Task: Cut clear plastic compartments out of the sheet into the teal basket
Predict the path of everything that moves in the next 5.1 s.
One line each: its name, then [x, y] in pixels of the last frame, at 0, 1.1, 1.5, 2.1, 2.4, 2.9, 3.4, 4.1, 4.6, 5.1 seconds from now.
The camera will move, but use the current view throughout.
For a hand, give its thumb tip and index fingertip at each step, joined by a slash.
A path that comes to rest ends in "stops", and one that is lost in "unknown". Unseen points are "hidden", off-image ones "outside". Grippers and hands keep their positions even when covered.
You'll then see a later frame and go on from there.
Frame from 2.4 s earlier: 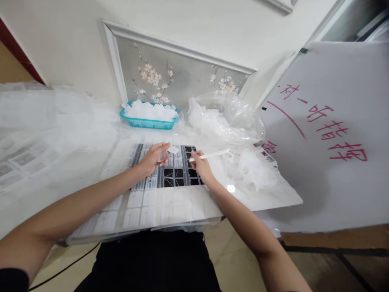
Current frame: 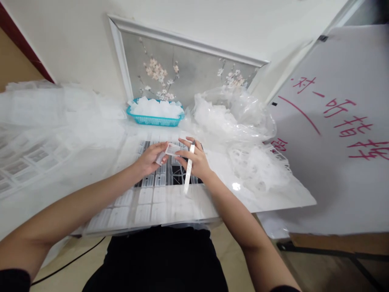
white craft knife: [189, 168] [193, 165] [202, 152] [201, 154] [201, 154] [195, 158] [198, 155] [203, 152] stops
clear plastic compartment: [161, 158] [174, 151] [173, 101] hidden hidden hidden hidden hidden hidden hidden
clear plastic compartment: [173, 149] [176, 149] [174, 100] hidden hidden hidden hidden hidden hidden hidden
clear plastic compartment: [176, 160] [176, 160] [176, 160] [176, 160] [176, 160] [176, 161] [162, 140] [185, 148] [173, 139] [160, 129]
left hand: [170, 143]/[172, 147] [179, 159]/[180, 142] [180, 107]/[174, 95] [185, 116]/[184, 113] [176, 163]/[183, 159] [175, 162]/[182, 161] [163, 133]/[163, 135] [188, 150]/[192, 149] [188, 155]/[189, 155] [167, 118]/[165, 122]
right hand: [177, 158]/[176, 155] [184, 148]/[179, 147] [199, 137]/[196, 134] unknown

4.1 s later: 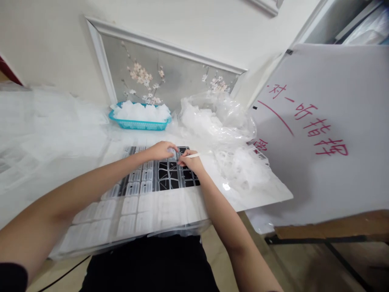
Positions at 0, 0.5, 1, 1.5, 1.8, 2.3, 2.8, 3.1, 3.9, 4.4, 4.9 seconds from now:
white craft knife: [190, 156] [188, 156] [189, 156] [176, 166] [181, 167] [189, 162] [190, 159] [187, 162] [188, 166] [184, 167] [198, 165]
clear plastic compartment: [173, 152] [159, 143] [145, 134] [165, 148] [170, 147] hidden hidden hidden hidden hidden hidden
left hand: [175, 154]/[179, 152] [175, 159]/[177, 159] [152, 123]/[150, 126] [167, 138]/[169, 140] [171, 145]/[173, 139] [175, 154]/[177, 151] [173, 154]/[175, 154] [173, 155]/[174, 155] [173, 153]/[176, 151] [172, 149]/[173, 148] [157, 135]/[156, 138]
right hand: [180, 158]/[184, 158] [178, 158]/[183, 158] [178, 156]/[182, 157] [169, 152]/[168, 146] [172, 151]/[173, 152] [176, 150]/[176, 157] [177, 151]/[175, 157] [175, 152]/[175, 157] [178, 148]/[174, 151] [178, 149]/[174, 153] [191, 143]/[183, 145]

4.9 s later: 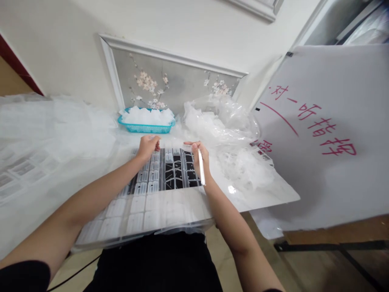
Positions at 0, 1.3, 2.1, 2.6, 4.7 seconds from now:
white craft knife: [201, 165] [192, 168] [193, 167] [195, 169] [190, 158]
clear plastic compartment: hidden hidden [172, 155] [171, 152] [153, 138]
left hand: [162, 137]/[161, 141] [177, 151]/[176, 151] [183, 160]/[182, 160] [180, 159]/[177, 160] [157, 130]/[155, 131]
right hand: [194, 144]/[187, 146] [183, 150]/[181, 153] [188, 154]/[183, 153] [189, 153]/[187, 153] [180, 152]/[178, 153]

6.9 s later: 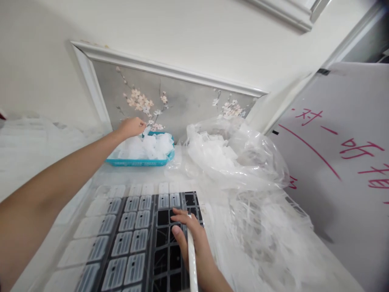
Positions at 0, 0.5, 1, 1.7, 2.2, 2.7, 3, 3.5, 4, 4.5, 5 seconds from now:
white craft knife: [192, 255] [191, 250] [196, 253] [203, 257] [209, 213] [206, 217] [204, 217] [211, 210] [206, 211] [205, 211] [211, 216]
clear plastic compartment: [174, 200] [174, 200] [174, 200] [174, 200] [174, 200] [174, 200] [177, 191] [182, 199] [181, 198] [182, 198] [177, 198]
right hand: [176, 227]/[171, 219] [174, 225]/[171, 219] [179, 223]/[174, 227] [185, 222]/[177, 216] [187, 204]/[192, 208] [186, 207]/[188, 211] [185, 208]/[188, 212] [190, 203]/[195, 207] [186, 203]/[189, 208] [186, 205]/[189, 209] [189, 204]/[192, 209]

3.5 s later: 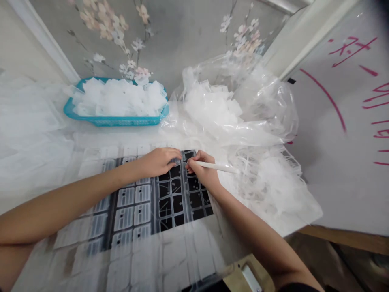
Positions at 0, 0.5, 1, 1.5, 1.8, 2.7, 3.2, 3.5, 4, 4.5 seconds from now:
white craft knife: [211, 165] [206, 166] [205, 166] [212, 171] [204, 170] [194, 185] [198, 172] [194, 173] [193, 175] [175, 160]
clear plastic compartment: [181, 157] [180, 156] [180, 156] [176, 156] [179, 156] [177, 155] [147, 150] [140, 142] [127, 127] [119, 149]
clear plastic compartment: [160, 159] [160, 159] [160, 159] [160, 159] [160, 159] [160, 159] [160, 159] [161, 160] [134, 111] [146, 133]
left hand: [176, 162]/[183, 160] [176, 162]/[184, 160] [176, 163]/[180, 163] [179, 158]/[180, 158] [177, 157]/[181, 158] [177, 149]/[179, 148] [162, 143]/[164, 147] [164, 163]/[168, 161] [133, 104]/[135, 111] [147, 121]/[149, 133]
right hand: [189, 160]/[195, 164] [185, 161]/[189, 165] [185, 162]/[189, 165] [188, 161]/[192, 166] [183, 163]/[186, 167] [180, 168]/[180, 159] [176, 163]/[179, 167] [173, 165]/[176, 170] [172, 165]/[174, 169] [153, 149]/[151, 144]

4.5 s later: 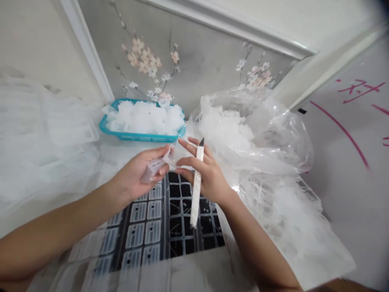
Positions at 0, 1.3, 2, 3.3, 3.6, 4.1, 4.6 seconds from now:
white craft knife: [197, 184] [212, 208] [237, 206] [192, 201] [209, 200] [224, 198] [216, 167]
clear plastic compartment: [152, 170] [152, 167] [139, 161] [166, 172] [181, 167] [192, 161] hidden
clear plastic compartment: [174, 157] [182, 174] [197, 174] [174, 170] [185, 164] [194, 160] hidden
left hand: [175, 145]/[175, 156] [164, 169]/[173, 163] [169, 162]/[164, 166] [169, 145]/[187, 154] [187, 172]/[189, 147] [190, 171]/[192, 148] unknown
right hand: [178, 171]/[176, 166] [188, 185]/[179, 192] [208, 186]/[202, 191] [170, 186]/[175, 181] [187, 174]/[188, 173] [198, 172]/[198, 152] [206, 156]/[203, 161]

